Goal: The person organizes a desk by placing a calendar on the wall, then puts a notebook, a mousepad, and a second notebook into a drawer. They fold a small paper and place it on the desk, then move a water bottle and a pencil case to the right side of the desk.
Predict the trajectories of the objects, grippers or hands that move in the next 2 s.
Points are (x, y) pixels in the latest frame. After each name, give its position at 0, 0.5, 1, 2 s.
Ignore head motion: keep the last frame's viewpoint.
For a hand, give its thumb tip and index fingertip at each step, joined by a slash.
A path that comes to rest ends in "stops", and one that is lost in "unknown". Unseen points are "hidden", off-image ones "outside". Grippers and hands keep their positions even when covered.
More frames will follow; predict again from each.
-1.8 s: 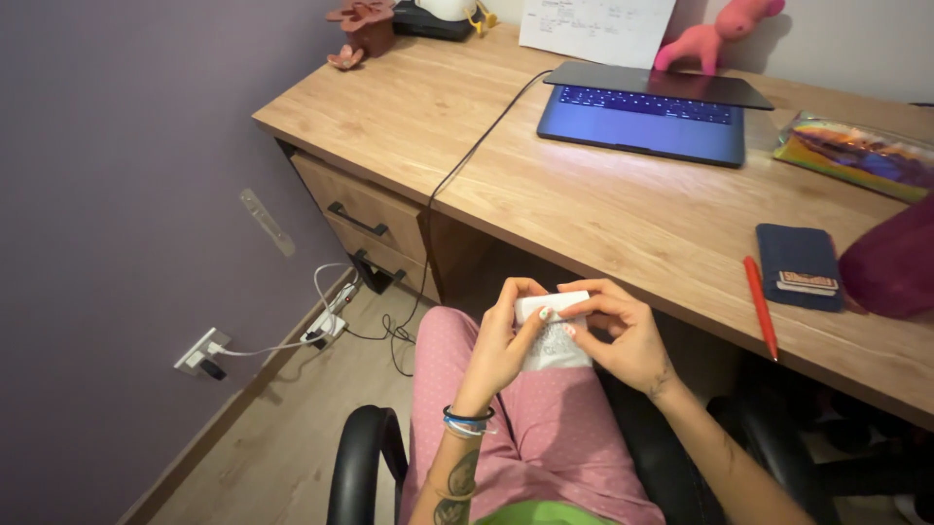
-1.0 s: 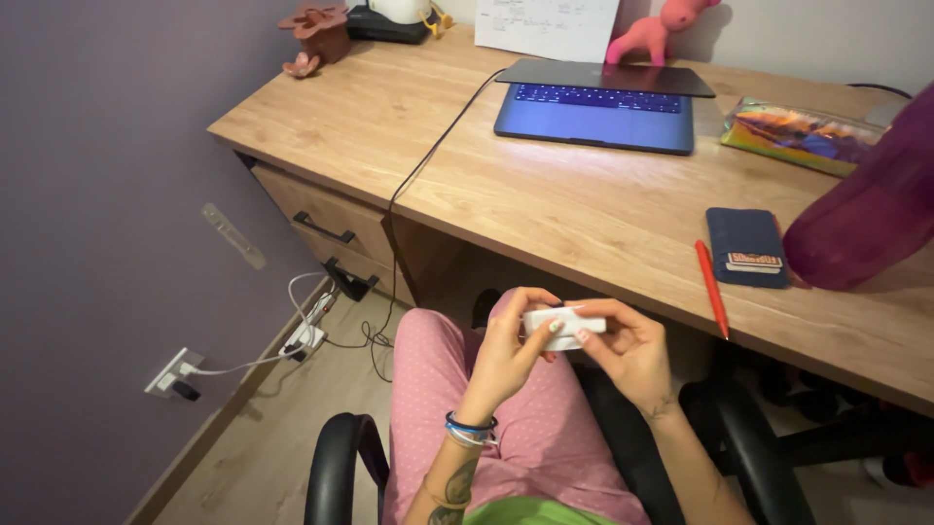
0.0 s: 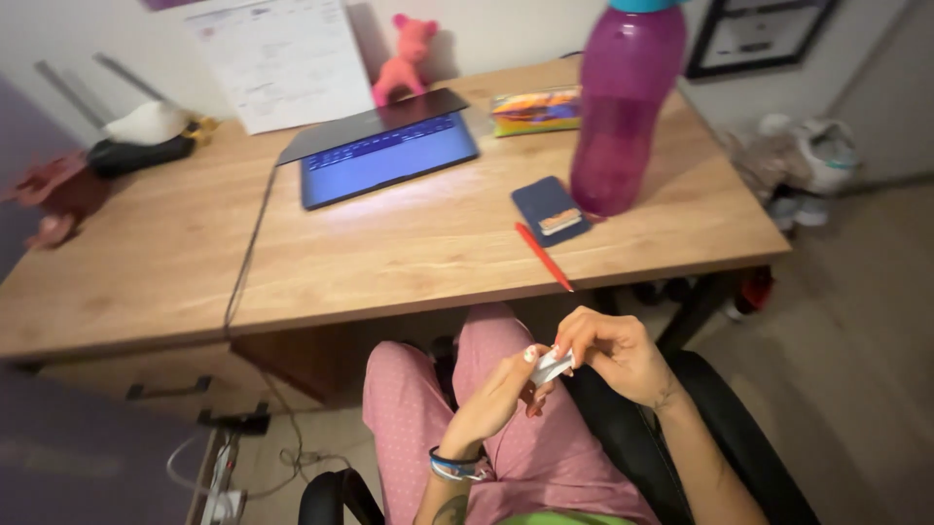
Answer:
small white folded paper: (553, 366) (629, 324) (733, 234) (723, 198)
left hand: (538, 349)/(556, 379) (617, 333)/(622, 350) (698, 344)/(716, 334) (717, 304)/(735, 231)
right hand: (568, 344)/(580, 366) (645, 340)/(631, 318) (734, 229)/(742, 222) (737, 242)/(724, 219)

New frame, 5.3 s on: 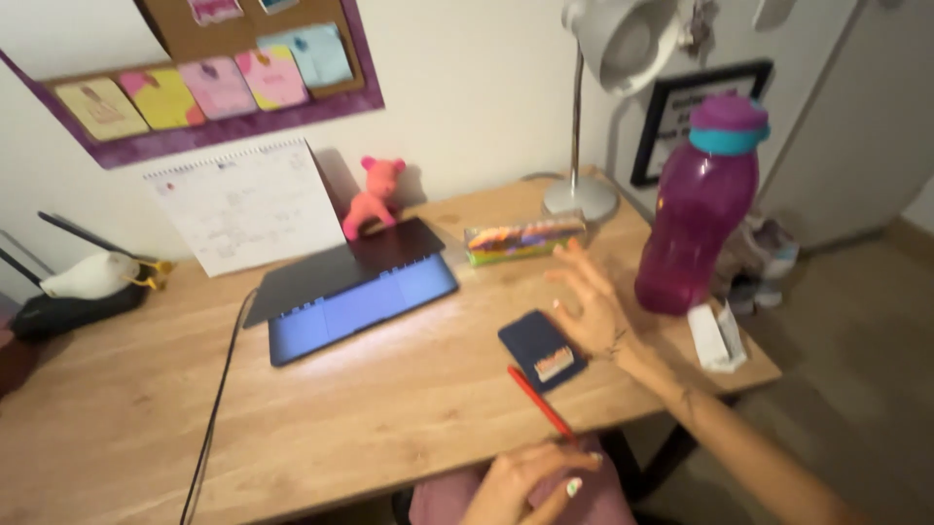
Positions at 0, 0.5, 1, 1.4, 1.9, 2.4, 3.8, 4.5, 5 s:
iridescent pencil case: (524, 239) (515, 242) (525, 262) (572, 286) (612, 325) (622, 327) stops
navy blue card holder: (541, 350) (541, 350) (541, 350) (541, 350) (541, 350) (541, 350) (526, 343) (598, 371) (799, 344)
red pen: (540, 403) (540, 403) (540, 403) (540, 403) (540, 403) (540, 403) (505, 395) stops
right hand: (553, 303)/(546, 279) (541, 265)/(527, 217) (535, 286)/(515, 245) (585, 337)/(576, 300) (611, 377)/(616, 338) (631, 375)/(636, 342) (515, 375)/(527, 325) (597, 393)/(607, 354) (814, 365)/(832, 328)

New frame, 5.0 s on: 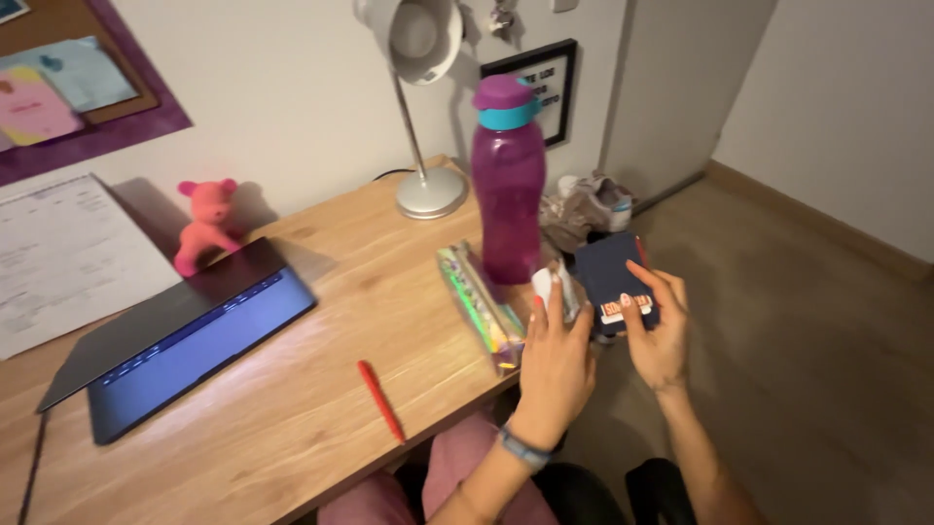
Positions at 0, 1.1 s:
navy blue card holder: (616, 283) (528, 309)
right hand: (627, 299)/(631, 264) (572, 325)/(576, 300)

